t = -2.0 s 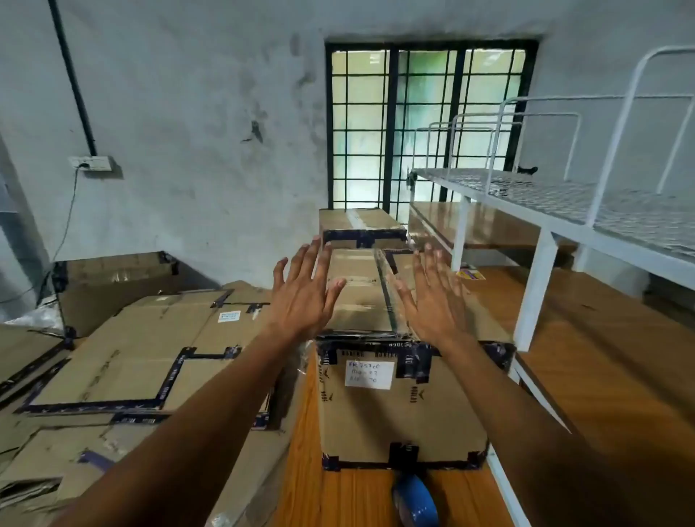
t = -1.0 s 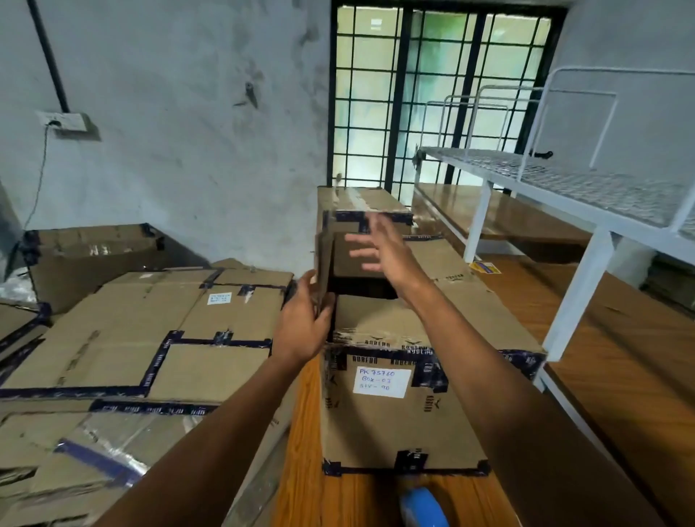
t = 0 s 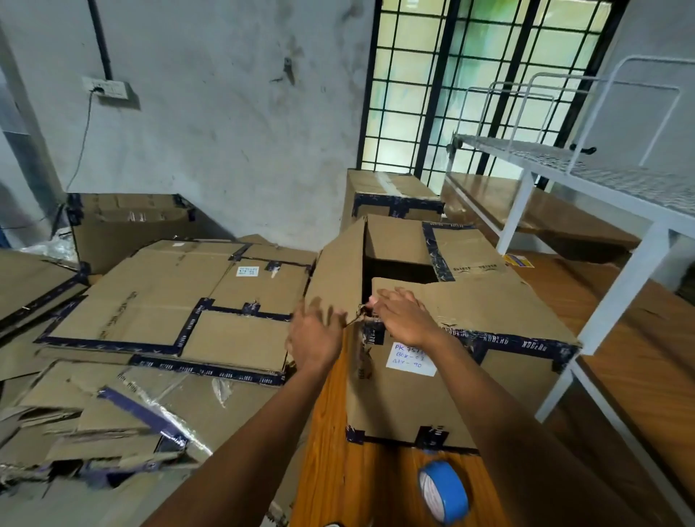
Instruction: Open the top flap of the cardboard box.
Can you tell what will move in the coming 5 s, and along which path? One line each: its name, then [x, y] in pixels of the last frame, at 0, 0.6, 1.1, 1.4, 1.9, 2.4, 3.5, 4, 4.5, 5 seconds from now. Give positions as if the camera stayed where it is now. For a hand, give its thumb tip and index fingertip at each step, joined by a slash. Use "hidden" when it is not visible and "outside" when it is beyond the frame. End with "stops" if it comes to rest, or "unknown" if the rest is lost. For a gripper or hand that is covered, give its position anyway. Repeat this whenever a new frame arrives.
cardboard box with dark tape and white label: [426, 331] [438, 333] [408, 326] [413, 322] [410, 315] [400, 304] [440, 335] [427, 338] [426, 338] [449, 347]
left hand: [343, 308]/[320, 298] [364, 308]/[360, 311] [333, 297]/[326, 288] [350, 277]/[341, 275] [376, 268]/[366, 265] [376, 244]/[370, 252] [373, 262]/[354, 245] [363, 250]/[353, 257] [356, 256]/[350, 263] [335, 216]/[356, 265]
right hand: [373, 297]/[370, 294] [484, 320]/[538, 317] [439, 315]/[476, 305] [417, 294]/[437, 281] [394, 269]/[398, 269] [389, 238]/[409, 256] [448, 226]/[451, 221] [446, 250]/[450, 227] [450, 232]/[452, 225] [447, 254]/[460, 262]

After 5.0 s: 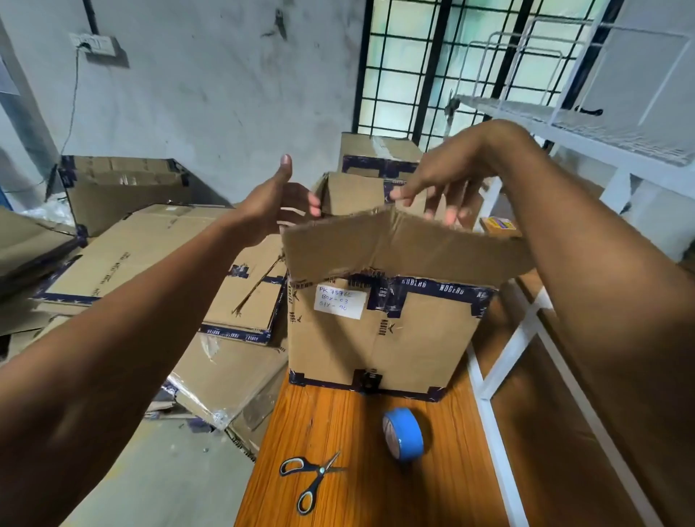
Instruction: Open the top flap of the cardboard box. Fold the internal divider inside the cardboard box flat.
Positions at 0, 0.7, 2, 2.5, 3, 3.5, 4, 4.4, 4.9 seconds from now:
cardboard box with dark tape and white label: [386, 283] [376, 281] [352, 263] [348, 268] [376, 287] [373, 271] [372, 259] [373, 241] [371, 237]
left hand: [288, 157]/[314, 211] [374, 287]/[352, 271] [304, 272]/[300, 268] [310, 278]/[303, 271] [379, 261]/[357, 270] [347, 235]/[350, 231] [356, 217]/[356, 214] [350, 183]/[368, 154] [335, 184]/[335, 153]
right hand: [397, 195]/[414, 207] [372, 264]/[371, 269] [424, 199]/[451, 177] [440, 223]/[439, 217] [442, 260]/[451, 244] [395, 239]/[405, 230] [400, 229]/[409, 221] [401, 216]/[408, 205] [409, 216]/[421, 200]

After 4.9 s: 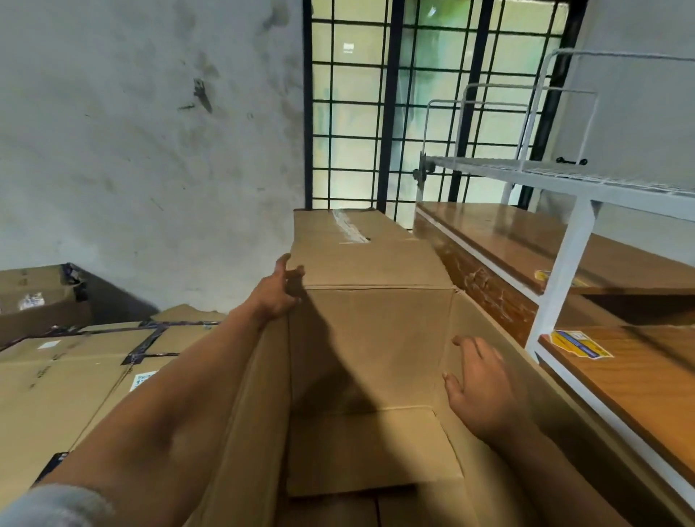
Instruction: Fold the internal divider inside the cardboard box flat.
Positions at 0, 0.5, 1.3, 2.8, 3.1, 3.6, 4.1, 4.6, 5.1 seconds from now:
cardboard box with dark tape and white label: [375, 407] [370, 417] [376, 442] outside outside outside outside outside outside
left hand: [295, 306]/[288, 257] [284, 305]/[280, 276] [270, 361]/[270, 320] unknown

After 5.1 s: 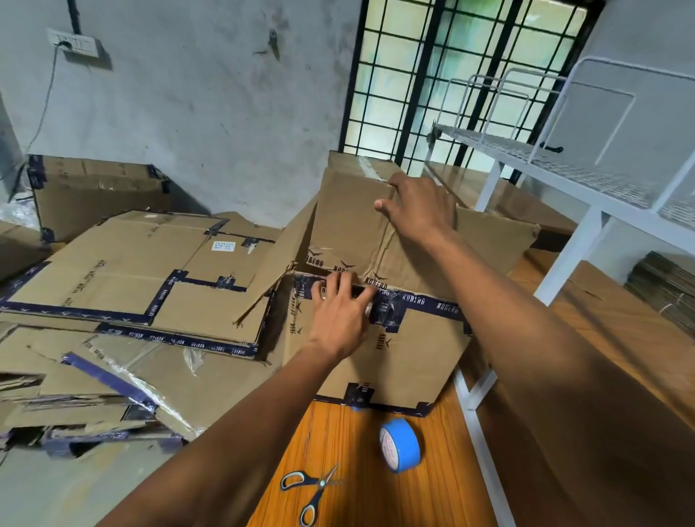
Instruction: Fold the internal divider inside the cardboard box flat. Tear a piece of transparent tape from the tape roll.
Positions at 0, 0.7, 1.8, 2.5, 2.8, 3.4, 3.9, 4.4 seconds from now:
blue tape roll: [400, 444] [400, 444] [400, 444] [391, 444] [386, 451] [387, 464] [392, 455] [391, 442]
left hand: [366, 314]/[372, 283] [293, 303]/[299, 271] [321, 397]/[328, 365] [366, 441]/[352, 424] [377, 432]/[371, 419] [371, 446]/[371, 439] [377, 437]/[379, 430] [369, 433]/[371, 429]
right hand: [374, 199]/[390, 187] [368, 201]/[383, 190] [392, 387]/[399, 370] [380, 463]/[406, 446] [370, 474]/[399, 452] [372, 490]/[398, 467] [375, 483]/[406, 461] [372, 467]/[404, 448]

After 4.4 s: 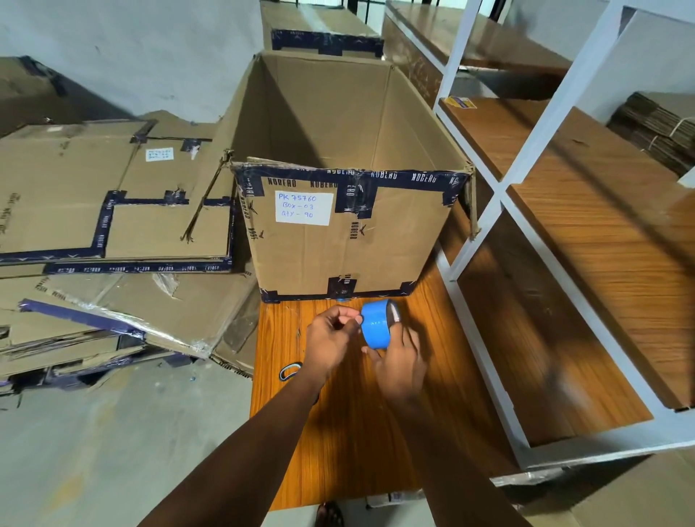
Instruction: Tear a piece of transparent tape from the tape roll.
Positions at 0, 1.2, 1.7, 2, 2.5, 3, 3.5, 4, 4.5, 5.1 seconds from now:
blue tape roll: [379, 324] [382, 326] [385, 326] [385, 328] [380, 345] [383, 361] stops
left hand: [357, 320]/[358, 316] [352, 318]/[354, 312] [368, 329]/[373, 306] [369, 314]/[375, 308] [364, 329]/[370, 326] [369, 346]/[374, 337] [367, 346]/[373, 333] [368, 345]/[371, 334] [367, 344]/[367, 333] [368, 349]/[367, 339]
right hand: [363, 348]/[392, 326] [372, 370]/[390, 337] [376, 364]/[392, 331] [375, 358]/[391, 329] [372, 366]/[389, 336] [377, 381]/[394, 347] [374, 381]/[392, 348] [378, 381]/[393, 351] [376, 383]/[390, 352] [364, 382]/[389, 353]

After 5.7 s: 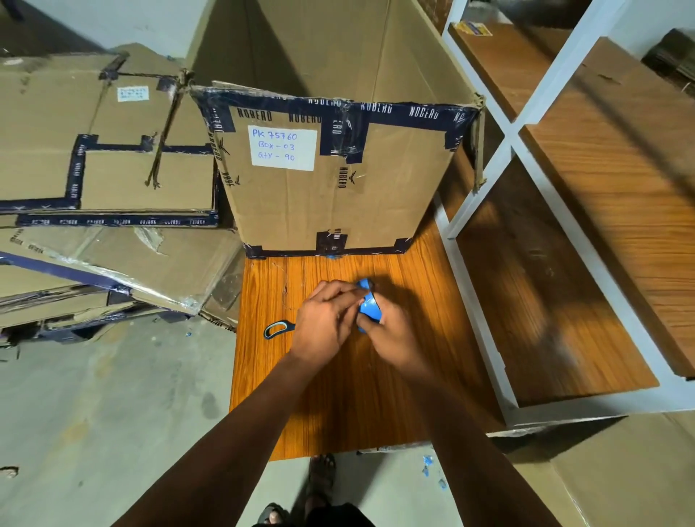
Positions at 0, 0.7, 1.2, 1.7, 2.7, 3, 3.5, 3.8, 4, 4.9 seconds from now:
blue tape roll: [368, 303] [375, 205] [388, 168] [398, 156] [403, 145] [403, 151] [404, 150] [401, 154] [404, 148] [386, 169]
left hand: [353, 304]/[361, 290] [359, 206]/[362, 172] [359, 182]/[369, 151] [347, 164]/[356, 146] [362, 150]/[368, 131] [369, 160]/[374, 145] [368, 158]/[372, 145] [356, 163]/[360, 146] [357, 177]/[368, 163] [344, 158]/[344, 151]
right hand: [357, 317]/[357, 302] [356, 217]/[380, 172] [371, 184]/[379, 160] [374, 171]/[393, 133] [374, 179]/[398, 122] [371, 188]/[387, 138] [373, 197]/[384, 148] [368, 198]/[380, 146] [371, 184]/[383, 139] [338, 203]/[355, 154]

